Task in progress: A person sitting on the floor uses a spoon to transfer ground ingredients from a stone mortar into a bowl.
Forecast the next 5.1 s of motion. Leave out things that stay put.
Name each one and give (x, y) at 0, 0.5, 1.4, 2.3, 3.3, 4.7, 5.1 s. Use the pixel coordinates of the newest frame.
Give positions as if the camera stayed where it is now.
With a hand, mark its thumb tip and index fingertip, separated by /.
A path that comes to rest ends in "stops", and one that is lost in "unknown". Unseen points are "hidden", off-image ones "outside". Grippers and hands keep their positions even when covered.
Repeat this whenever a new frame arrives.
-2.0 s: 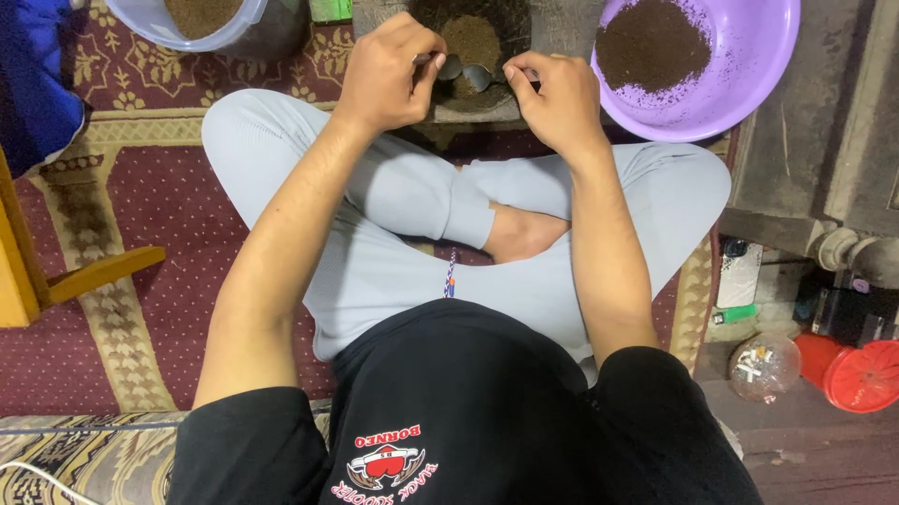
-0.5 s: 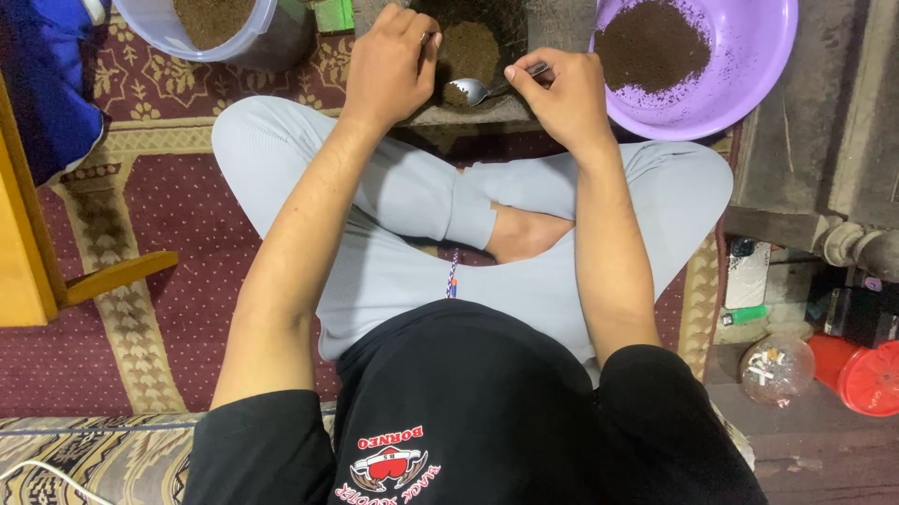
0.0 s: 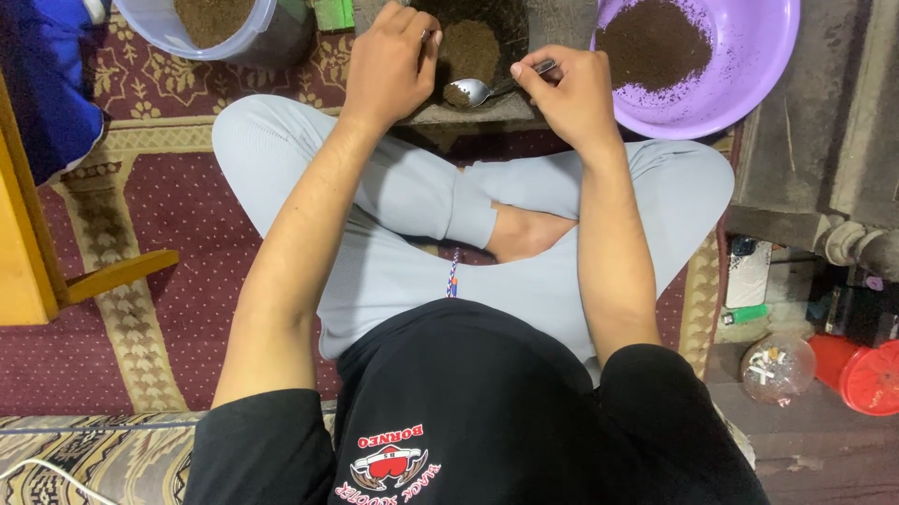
metal spoon: (500, 84) (512, 77) (638, 34) hidden (565, 28) (507, 51) (505, 60)
right hand: (519, 73)/(521, 69) (532, 61)/(530, 61) (679, 19)/(679, 14) (799, 35)/(787, 25) (560, 56)/(561, 44) (512, 73)/(511, 60) (510, 75)/(510, 60)

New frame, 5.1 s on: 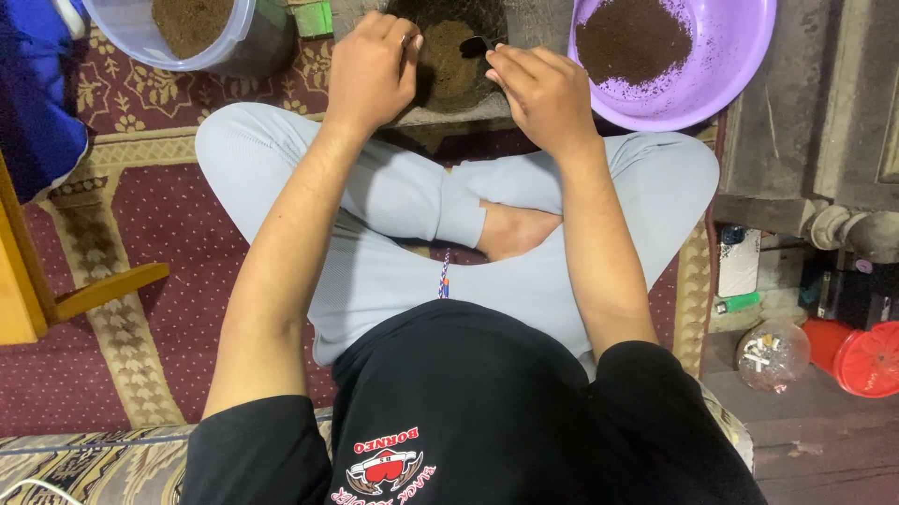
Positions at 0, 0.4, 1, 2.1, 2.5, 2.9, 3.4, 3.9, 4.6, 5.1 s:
metal spoon: (487, 53) (476, 66) (482, 37) (478, 48) (471, 63) (475, 49) (470, 67) (474, 41) (473, 43) (473, 65)
left hand: (411, 40)/(409, 37) (418, 49)/(419, 53) (418, 57)/(414, 54) (415, 55)/(414, 53) (411, 40)/(421, 27) (411, 57)/(418, 51) (421, 43)/(429, 29) (411, 57)/(422, 50) (411, 64)/(424, 56) (430, 49)/(441, 23)
right hand: (493, 68)/(492, 53) (472, 85)/(475, 69) (483, 64)/(480, 41) (487, 62)/(482, 48) (474, 77)/(472, 64) (480, 66)/(477, 53) (477, 76)/(475, 68) (480, 67)/(475, 50) (479, 67)/(473, 48) (477, 73)/(479, 68)

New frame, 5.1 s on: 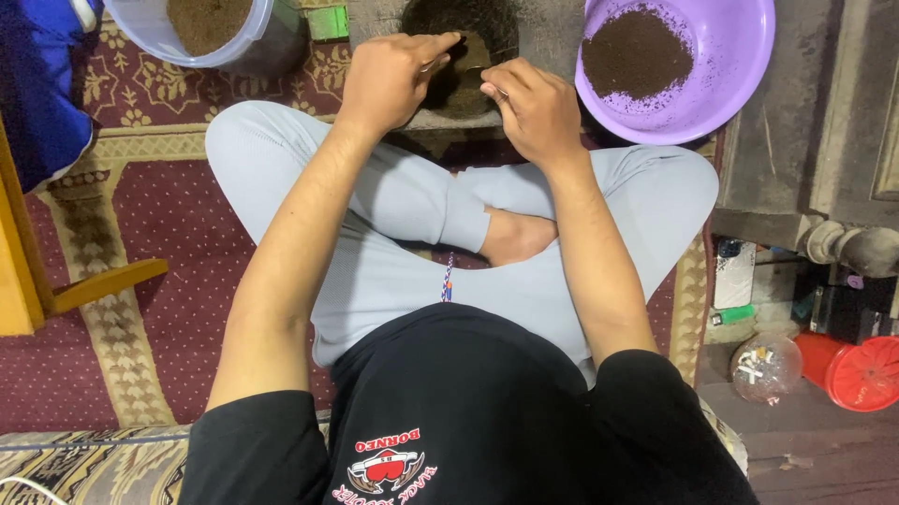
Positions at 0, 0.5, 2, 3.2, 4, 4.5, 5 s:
metal spoon: (482, 74) (480, 55) (483, 54) (486, 61) (487, 61) (485, 59) (453, 74)
left hand: (441, 56)/(452, 32) (422, 70)/(439, 59) (424, 69)/(434, 60) (414, 73)/(430, 65) (419, 73)/(438, 63) (418, 54)/(432, 45) (422, 48)/(433, 31)
right hand: (486, 83)/(488, 78) (487, 80)/(481, 64) (487, 77)/(481, 59) (490, 76)/(486, 65) (493, 78)/(486, 63) (495, 76)/(484, 62) (464, 94)/(455, 78)

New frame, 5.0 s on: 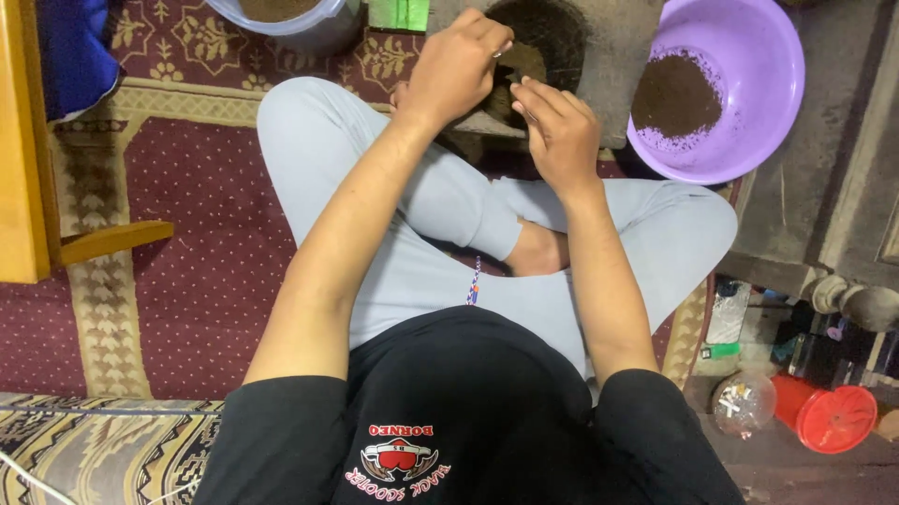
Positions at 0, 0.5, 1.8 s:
metal spoon: (514, 84) (550, 110) (569, 102)
second metal spoon: (499, 53) (508, 53) (507, 79)
left hand: (487, 53)/(502, 40) (491, 58)/(509, 42) (499, 86)/(512, 80)
right hand: (520, 105)/(516, 88) (564, 122)/(555, 113) (584, 111)/(583, 110)

